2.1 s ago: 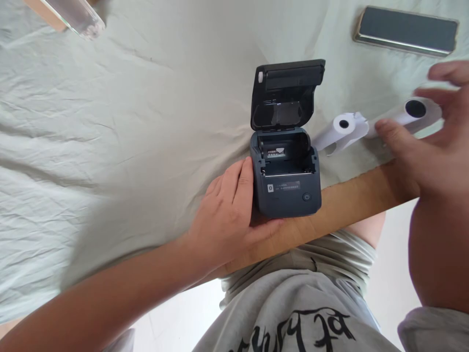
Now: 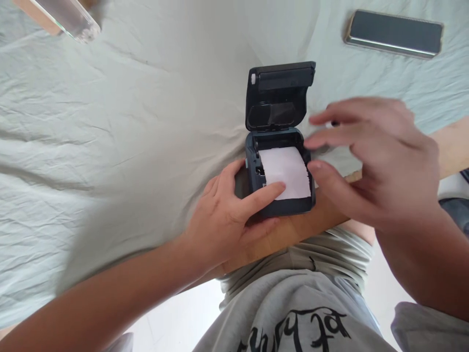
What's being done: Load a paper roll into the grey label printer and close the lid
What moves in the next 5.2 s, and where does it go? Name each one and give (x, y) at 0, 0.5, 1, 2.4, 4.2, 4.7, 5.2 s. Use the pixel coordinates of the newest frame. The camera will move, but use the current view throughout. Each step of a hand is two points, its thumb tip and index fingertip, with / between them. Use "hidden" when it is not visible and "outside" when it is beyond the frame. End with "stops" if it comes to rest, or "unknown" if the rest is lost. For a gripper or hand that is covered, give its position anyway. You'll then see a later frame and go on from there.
white paper roll with wide black core: (284, 170) (285, 174) (288, 188) (288, 188) hidden (431, 99) (406, 109)
left hand: (271, 217)/(278, 185) (271, 218)/(276, 191) (273, 212)/(270, 167) (270, 211)/(252, 151) (277, 214)/(253, 157) stops
right hand: (305, 161)/(301, 152) (331, 163)/(311, 106) (318, 178)/(289, 151) (312, 180)/(298, 151) unknown

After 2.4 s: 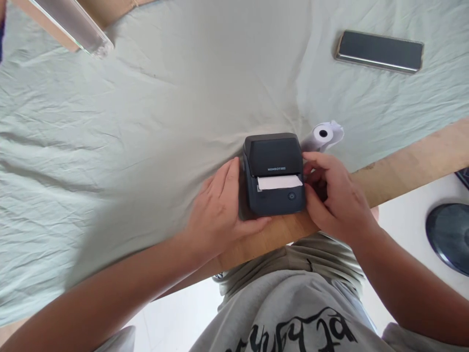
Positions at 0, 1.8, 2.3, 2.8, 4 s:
white paper roll with narrow core: (320, 138) (320, 138) (320, 138) (320, 138) (274, 144)
white paper roll with wide black core: (279, 182) hidden (410, 112) (382, 124) (382, 124)

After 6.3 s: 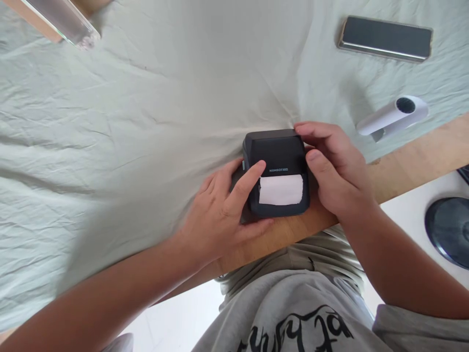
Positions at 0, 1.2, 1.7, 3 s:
left hand: (268, 213)/(262, 163) (263, 209)/(252, 156) stops
right hand: (300, 153)/(287, 134) (290, 160)/(297, 133) (316, 140)/(312, 162) (289, 141)/(300, 147)

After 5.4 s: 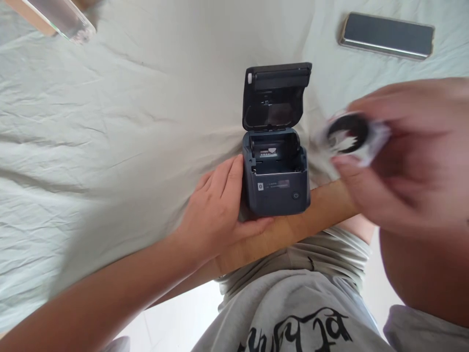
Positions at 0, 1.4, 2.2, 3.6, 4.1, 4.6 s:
white paper roll with wide black core: (352, 139) (285, 186) stops
left hand: (268, 212)/(252, 154) (265, 217)/(273, 184) (263, 211)/(266, 168) (262, 209)/(262, 159) (261, 209)/(262, 163) (259, 208)/(241, 154)
right hand: (313, 158)/(297, 138) (309, 146)/(320, 125) (282, 162)/(339, 172) (287, 165)/(335, 182) (294, 167)/(336, 183) unknown

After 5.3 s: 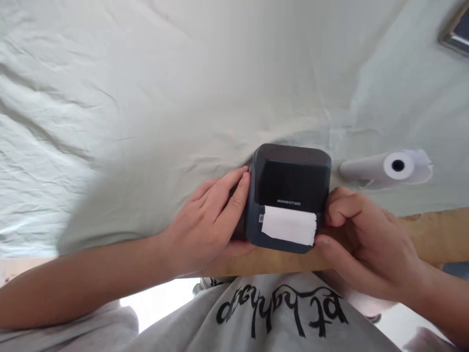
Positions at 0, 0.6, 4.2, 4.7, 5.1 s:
white paper roll with narrow core: (381, 169) (381, 169) (381, 169) (381, 173) (398, 183)
right hand: (315, 229)/(337, 238) (317, 233)/(334, 235) (347, 180)/(381, 139) (352, 182)/(369, 160) (371, 196)/(400, 190)

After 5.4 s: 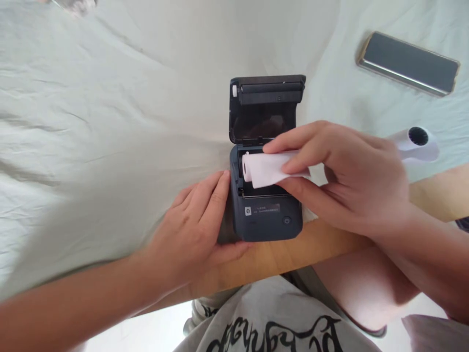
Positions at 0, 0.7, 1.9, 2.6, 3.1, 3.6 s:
white paper roll with narrow core: (273, 168) (266, 186) (270, 215) stops
left hand: (252, 238)/(236, 165) (245, 236)/(262, 203) (241, 231)/(249, 192) (242, 231)/(235, 163) (235, 227)/(238, 163) (243, 228)/(239, 165)
right hand: (283, 167)/(292, 184) (269, 207)/(276, 216) (270, 178)/(260, 153) (278, 196)/(266, 150) (277, 191)/(270, 134) (279, 157)/(294, 171)

